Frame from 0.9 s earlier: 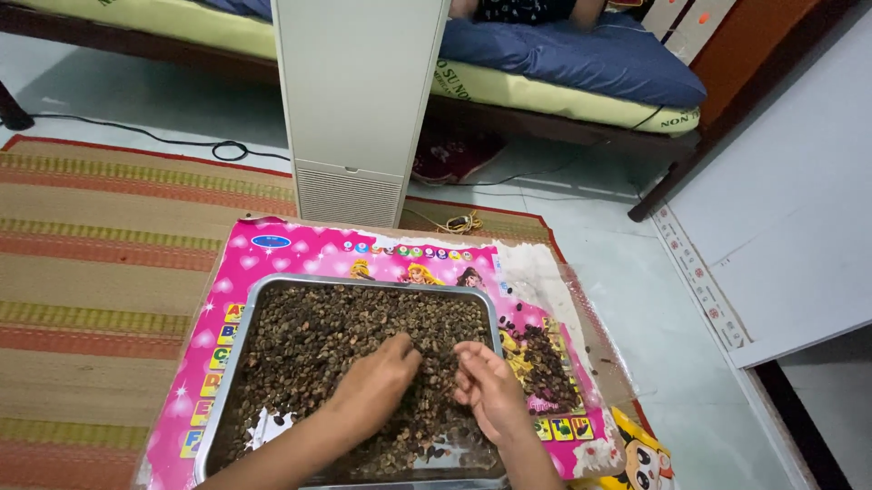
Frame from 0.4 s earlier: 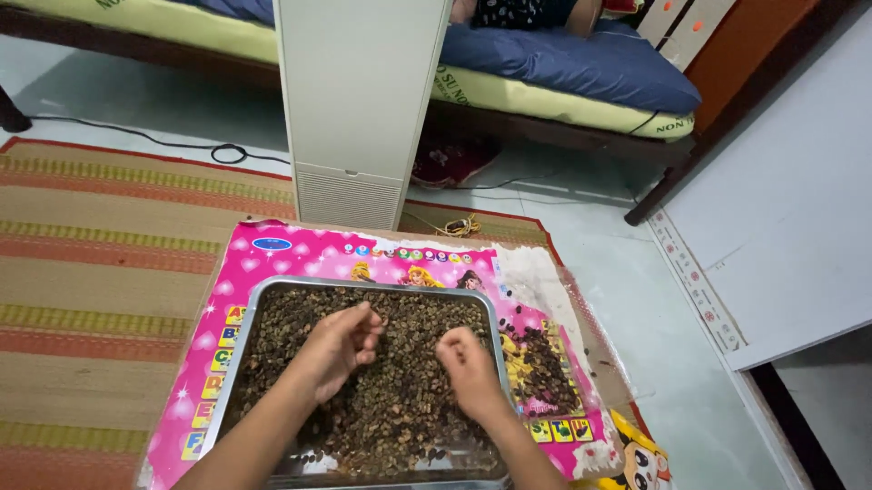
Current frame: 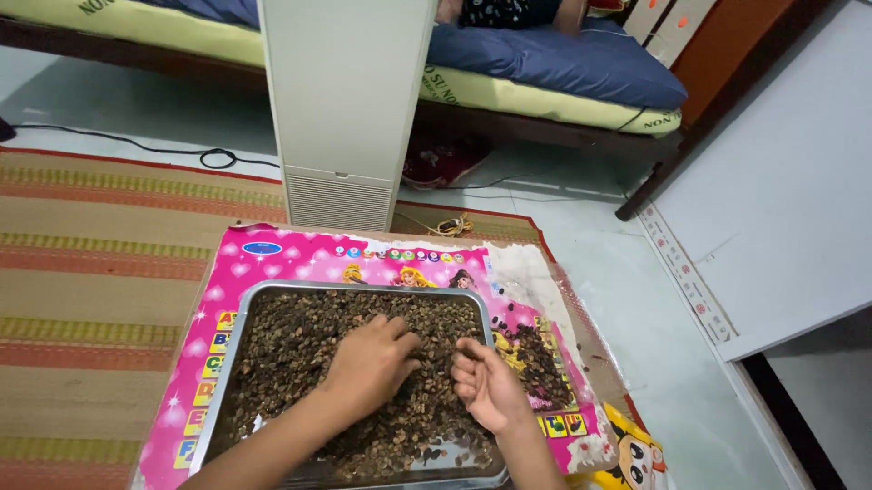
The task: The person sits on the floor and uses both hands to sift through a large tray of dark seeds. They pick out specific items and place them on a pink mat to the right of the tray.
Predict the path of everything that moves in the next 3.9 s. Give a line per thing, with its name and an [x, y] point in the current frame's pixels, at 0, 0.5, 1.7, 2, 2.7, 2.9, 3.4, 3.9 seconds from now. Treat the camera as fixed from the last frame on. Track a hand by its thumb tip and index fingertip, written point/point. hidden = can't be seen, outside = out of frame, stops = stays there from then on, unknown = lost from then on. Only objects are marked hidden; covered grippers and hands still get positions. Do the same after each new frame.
left hand: [408, 362]/[407, 348] [400, 328]/[411, 330] [350, 302]/[357, 323] [382, 323]/[377, 353] [390, 365]/[385, 358] [390, 355]/[384, 354] [375, 349]/[372, 345] [382, 344]/[375, 350]
right hand: [476, 345]/[462, 344] [433, 368]/[443, 362] [473, 340]/[457, 344] [438, 379]/[444, 361] [447, 348]/[435, 342] [432, 357]/[431, 355] [447, 348]/[441, 362] [430, 371]/[421, 373]

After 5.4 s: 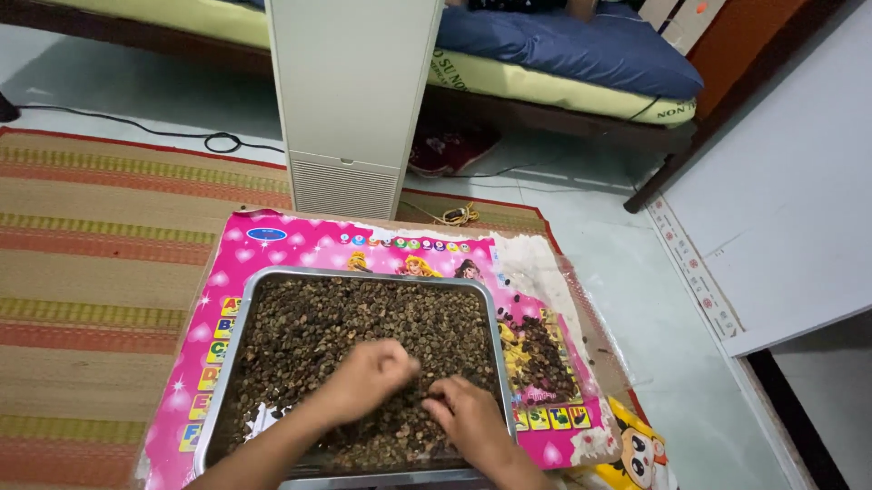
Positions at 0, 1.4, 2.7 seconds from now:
left hand: [408, 367]/[399, 379] [398, 338]/[386, 377] [387, 342]/[396, 350]
right hand: [432, 407]/[434, 396] [481, 382]/[475, 393] [440, 380]/[429, 394]

